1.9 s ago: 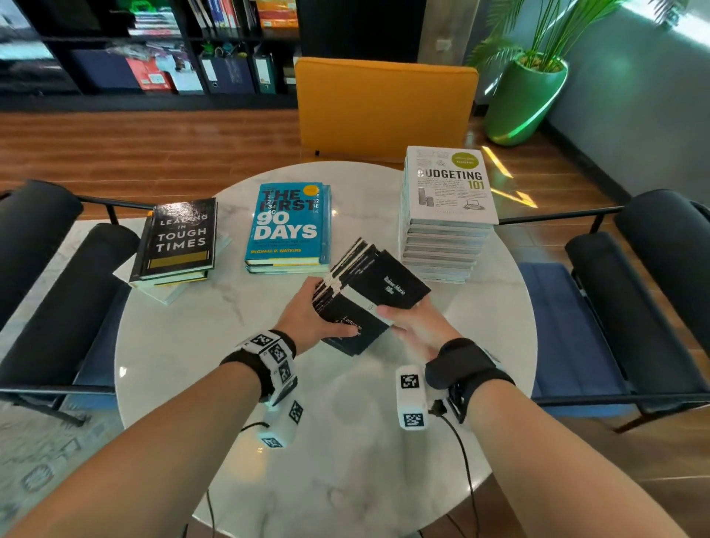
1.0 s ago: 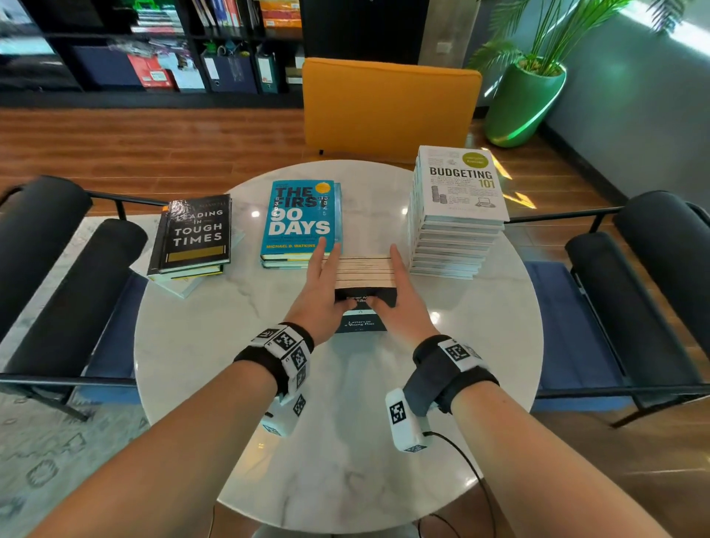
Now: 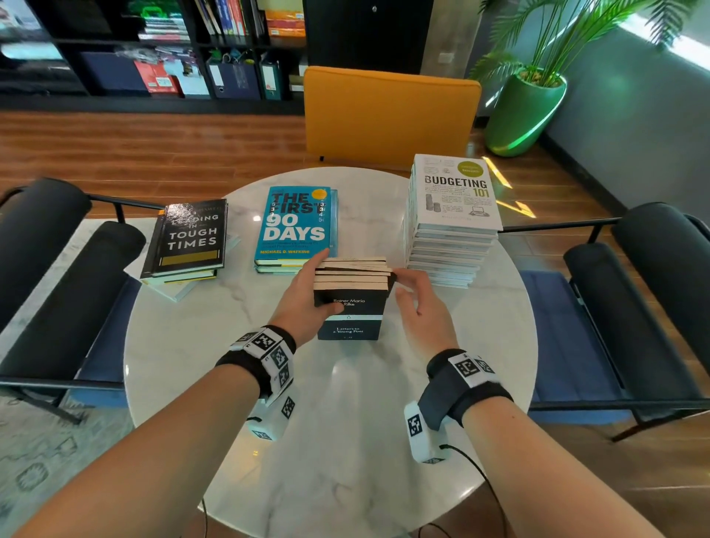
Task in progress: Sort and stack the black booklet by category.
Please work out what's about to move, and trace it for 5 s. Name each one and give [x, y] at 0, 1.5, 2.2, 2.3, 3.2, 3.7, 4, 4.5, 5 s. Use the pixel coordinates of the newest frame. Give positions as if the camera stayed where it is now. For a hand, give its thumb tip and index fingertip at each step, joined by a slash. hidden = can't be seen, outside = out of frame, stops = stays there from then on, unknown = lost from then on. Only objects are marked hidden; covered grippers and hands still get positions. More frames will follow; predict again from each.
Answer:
stack of black booklets: [353, 297] [336, 286] [346, 291] [345, 292] [347, 292] [347, 289] stops
left hand: [338, 306]/[325, 251] [320, 313]/[322, 263] [334, 315]/[328, 256] [334, 315]/[330, 258] [332, 310]/[325, 263] [331, 307]/[328, 253] [330, 308]/[327, 252] [331, 305]/[328, 245] [338, 299]/[322, 247]
right hand: [401, 288]/[394, 270] [351, 295]/[340, 280] [382, 301]/[367, 270] [383, 303]/[368, 272] [365, 300]/[384, 245] [375, 293]/[373, 255] [385, 282]/[376, 254] [397, 272]/[384, 250] [418, 278]/[413, 272]

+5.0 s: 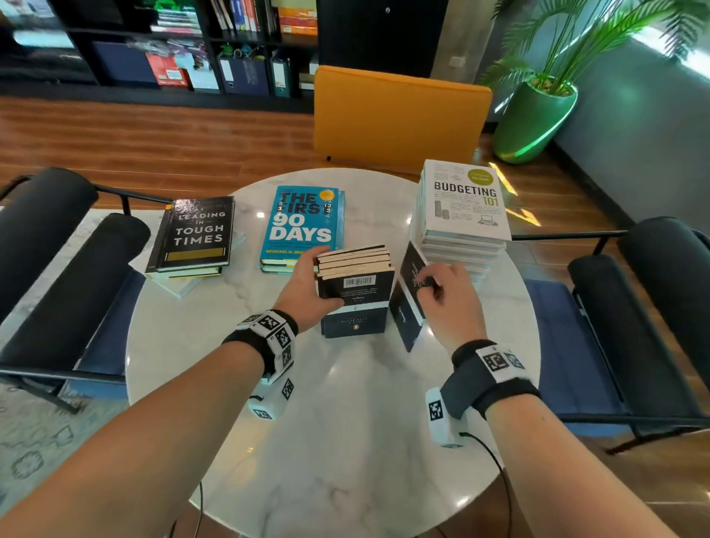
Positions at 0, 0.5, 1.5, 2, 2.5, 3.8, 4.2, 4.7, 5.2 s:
stack of black booklets: [355, 289] [344, 286] [357, 295] [354, 304] [350, 340] [335, 344] [356, 295] [357, 302] [358, 334]
black booklet The Old Man of the Moon: hidden hidden hidden hidden hidden [385, 344] [383, 335] [382, 347] [400, 366]
left hand: [343, 302]/[328, 249] [337, 323]/[336, 261] [344, 322]/[333, 279] [347, 334]/[331, 294] [349, 346]/[348, 338] [336, 341]/[331, 346] [359, 325]/[336, 300] [350, 326]/[336, 290] [321, 350]/[341, 324]
right hand: [424, 286]/[420, 279] [345, 299]/[338, 280] [372, 309]/[374, 267] [361, 319]/[375, 283] [365, 336]/[377, 338] [389, 354]/[419, 334] [387, 325]/[388, 320] [402, 334]/[395, 332] [387, 333]/[375, 338]

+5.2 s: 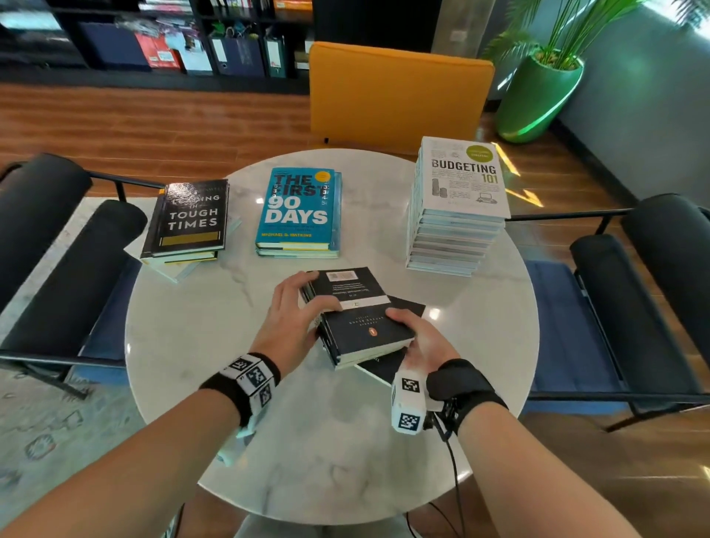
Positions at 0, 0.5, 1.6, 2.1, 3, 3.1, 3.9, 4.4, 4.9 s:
stack of black booklets: [355, 315] [343, 331] [311, 364] [309, 355] [313, 361] [316, 362] [321, 375] [308, 423] [308, 423]
black booklet Aphorisms on Love and Hate: hidden hidden hidden hidden hidden hidden hidden [309, 329] [299, 308]
black booklet The Communist Manifesto: hidden hidden [406, 309] [397, 311] [377, 348] [384, 347] [399, 331] [402, 315] [404, 297]
left hand: [318, 331]/[337, 305] [332, 310]/[323, 315] [311, 304]/[310, 325] [309, 313]/[318, 329] [332, 328]/[311, 325] [333, 333]/[307, 325] [323, 315]/[304, 298] [307, 303]/[309, 303] [280, 303]/[281, 292]
right hand: [384, 314]/[372, 319] [395, 324]/[384, 322] [423, 305]/[423, 292] [418, 299]/[416, 290] [374, 348]/[381, 346] [382, 348]/[387, 346] [398, 333]/[401, 325] [399, 315]/[401, 308] [403, 294]/[406, 286]

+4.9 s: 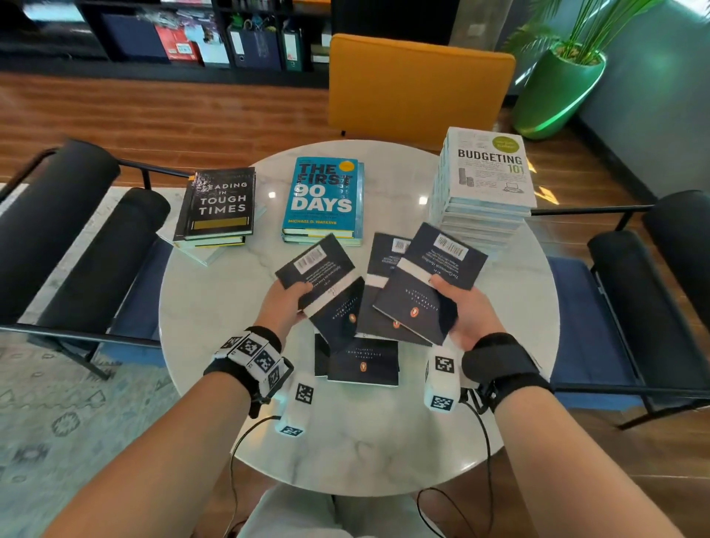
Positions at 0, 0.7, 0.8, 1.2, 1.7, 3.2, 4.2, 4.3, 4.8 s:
stack of black booklets: [361, 363] [361, 363] [361, 363] [361, 363] [361, 363] [344, 377] [346, 333] [348, 335] [293, 332]
black booklet Aphorisms on Love and Hate: [327, 291] [347, 321] [348, 321] [345, 323] hidden hidden [326, 305] [323, 303] hidden
black booklet The Communist Manifesto: [429, 283] [461, 290] [460, 286] [421, 284] [340, 299] [375, 291] [367, 323] [362, 324] [297, 316]
left hand: [310, 286]/[310, 275] [333, 360]/[342, 331] [331, 342]/[342, 323] [330, 327]/[315, 298] [307, 293]/[334, 308] [351, 347]/[347, 322] [315, 311]/[324, 311] [334, 315]/[337, 314] [285, 329]/[281, 320]
right hand: [429, 280]/[430, 273] [460, 286]/[468, 278] [457, 280]/[465, 269] [423, 271]/[436, 255] [337, 287]/[336, 284] [381, 289]/[381, 274] [399, 337]/[362, 334] [396, 331]/[362, 335] [372, 340]/[386, 334]

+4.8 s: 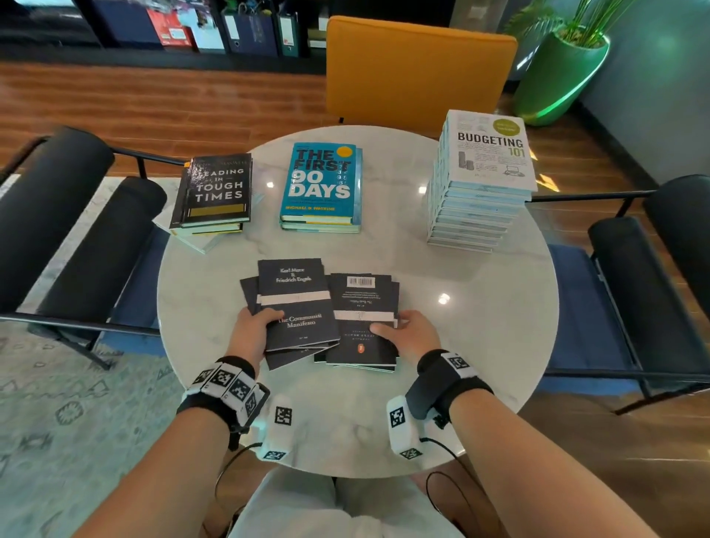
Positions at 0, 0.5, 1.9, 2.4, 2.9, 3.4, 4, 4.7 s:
stack of black booklets: [291, 314] [280, 330] [236, 312] [242, 314] [223, 310] [240, 308] [249, 307] [258, 306]
black booklet The Old Man of the Moon: hidden hidden hidden hidden hidden hidden [357, 318] [344, 295]
black booklet The Communist Manifesto: [296, 303] [293, 321] hidden hidden hidden hidden hidden hidden
black booklet by Rousseau: [362, 318] [333, 286] [269, 296] [242, 301] hidden hidden hidden hidden
black booklet Socrates' Defence: hidden hidden [290, 316] [283, 314] [263, 297] hidden hidden hidden
black booklet Letters to a Young Poet: hidden hidden [362, 301] [365, 322] [280, 309] [268, 307] hidden hidden
black booklet Caligula: hidden hidden hidden hidden [323, 333] [354, 315] [285, 304] [277, 305]
left hand: [284, 315]/[280, 306] [274, 325]/[278, 317] [258, 316]/[265, 311] [260, 321]/[258, 310] [239, 291]/[254, 304] [253, 318]/[252, 306] [252, 297]/[255, 301] [260, 304]/[254, 301]
right hand: [371, 326]/[385, 319] [368, 294]/[368, 282] [316, 323]/[308, 321] [347, 331]/[395, 322] [313, 303]/[293, 300] [347, 326]/[390, 322] [299, 303]/[310, 306] [363, 290]/[362, 309]

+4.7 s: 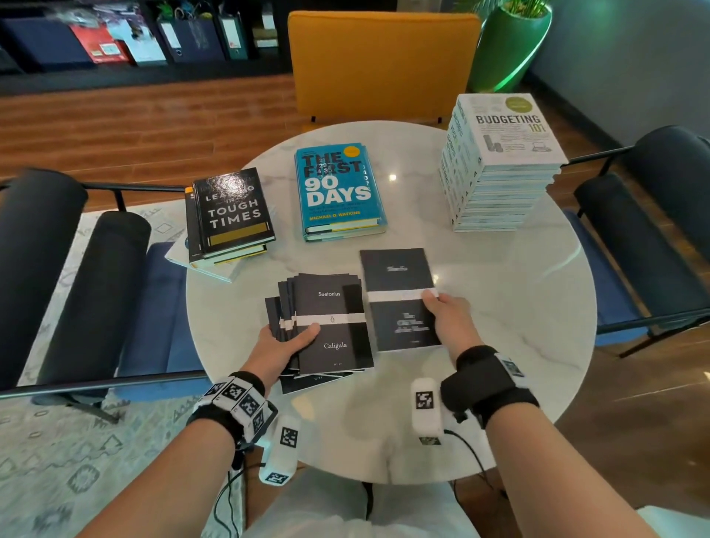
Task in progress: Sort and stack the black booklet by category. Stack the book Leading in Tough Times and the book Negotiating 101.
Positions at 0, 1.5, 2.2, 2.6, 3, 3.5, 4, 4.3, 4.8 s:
stack of black booklets: [324, 328] [382, 280] [421, 295] [426, 328] stops
black booklet The Old Man of the Moon: [399, 298] [384, 290] [422, 294] [429, 328] stops
Leading in Tough Times book bundle: [230, 214] [230, 214] [230, 214] [230, 214] [230, 213] [237, 207] [334, 160] [345, 171] [345, 174]
left hand: [317, 324]/[297, 322] [384, 298]/[370, 270] [439, 280]/[410, 281] [301, 250]/[310, 252] [191, 241]/[195, 250] [193, 213]/[194, 228] [294, 170]/[296, 175] [311, 184]/[310, 190] [310, 189]/[315, 191]
right hand: [416, 290]/[414, 309] [390, 290]/[398, 264] [429, 278]/[433, 292] [371, 237]/[382, 230] [245, 225]/[277, 219] [248, 215]/[255, 224] [351, 165]/[355, 174] [362, 176]/[365, 187] [361, 182]/[364, 194]

